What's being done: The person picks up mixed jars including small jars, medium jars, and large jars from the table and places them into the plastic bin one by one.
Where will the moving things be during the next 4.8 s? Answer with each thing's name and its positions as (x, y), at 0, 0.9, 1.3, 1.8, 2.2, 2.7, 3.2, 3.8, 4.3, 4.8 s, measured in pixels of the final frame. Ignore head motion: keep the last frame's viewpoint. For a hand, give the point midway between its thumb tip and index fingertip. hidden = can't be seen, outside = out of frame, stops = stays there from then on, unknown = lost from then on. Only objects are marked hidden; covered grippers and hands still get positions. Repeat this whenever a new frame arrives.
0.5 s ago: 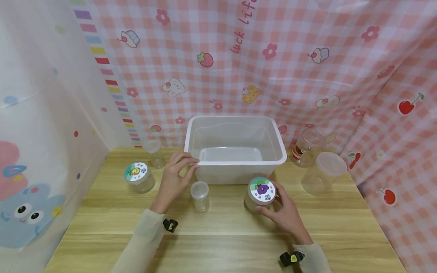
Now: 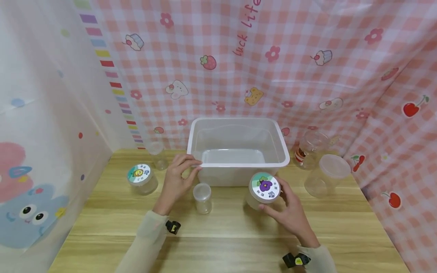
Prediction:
short clear jar with purple grape lid: (263, 191) (268, 168) (271, 155) (270, 144) (266, 145) (222, 158) stops
right hand: (262, 188) (267, 168) (270, 155) (269, 143) (265, 143) (265, 146) (257, 156) (243, 173) (231, 187) (221, 191)

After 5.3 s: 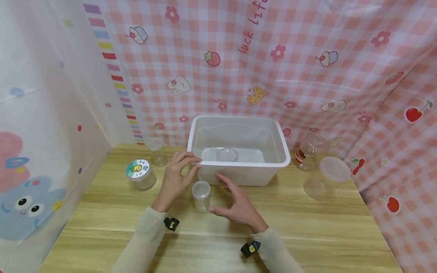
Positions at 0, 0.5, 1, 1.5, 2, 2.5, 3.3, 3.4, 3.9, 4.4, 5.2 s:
small clear jar with translucent lid: (201, 196) (201, 196) (202, 197) (203, 199) (203, 200) (209, 193) (233, 173) (236, 170) (250, 155) (261, 145) (263, 143)
right hand: (212, 189) (203, 193) (202, 194) (203, 197) (205, 197) (210, 191) (234, 173) (237, 170) (250, 158) (261, 146) (262, 143)

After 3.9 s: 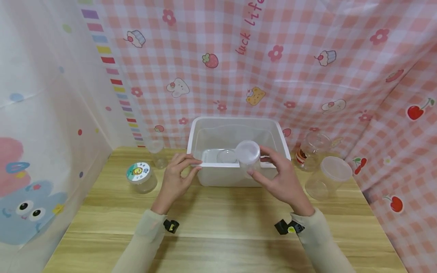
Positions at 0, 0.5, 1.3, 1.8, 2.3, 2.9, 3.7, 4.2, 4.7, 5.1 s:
small clear jar with translucent lid: (249, 156) (260, 145) (262, 143) (248, 155) stops
right hand: (249, 159) (260, 147) (262, 144) (263, 147) (273, 145) (295, 145) (327, 154) (334, 162) (331, 169) (326, 173)

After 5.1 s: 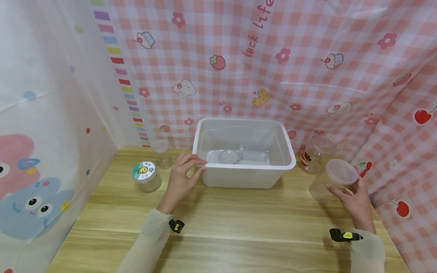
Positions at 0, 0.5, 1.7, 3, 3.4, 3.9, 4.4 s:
large clear jar with pale pink lid: (333, 180) (331, 180) (329, 169) (320, 142) (298, 137) (273, 138) (264, 144)
right hand: (331, 176) (329, 176) (326, 164) (316, 141) (295, 134) (273, 135) (265, 140)

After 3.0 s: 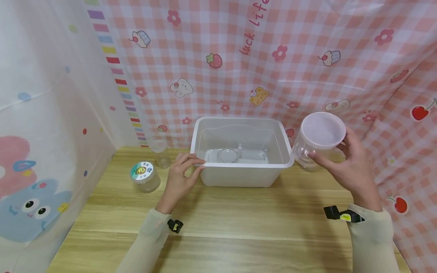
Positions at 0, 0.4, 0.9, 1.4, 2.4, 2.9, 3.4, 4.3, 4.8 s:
large clear jar with pale pink lid: (318, 140) (295, 135) (270, 136) (261, 142) (255, 148) stops
right hand: (314, 139) (293, 132) (270, 133) (263, 139) (298, 133) (309, 134) (315, 135) (319, 140) (316, 144)

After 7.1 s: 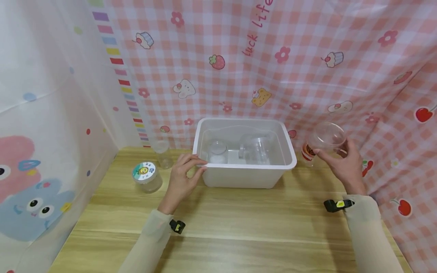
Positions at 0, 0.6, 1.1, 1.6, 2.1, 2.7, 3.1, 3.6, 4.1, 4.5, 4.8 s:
large clear jar with red label: (324, 143) (326, 135) (311, 130) (287, 131) (265, 132) (231, 155) stops
right hand: (320, 140) (321, 133) (307, 129) (285, 131) (262, 132) (260, 139) (267, 145) (274, 154) (276, 164) (278, 167) (278, 168)

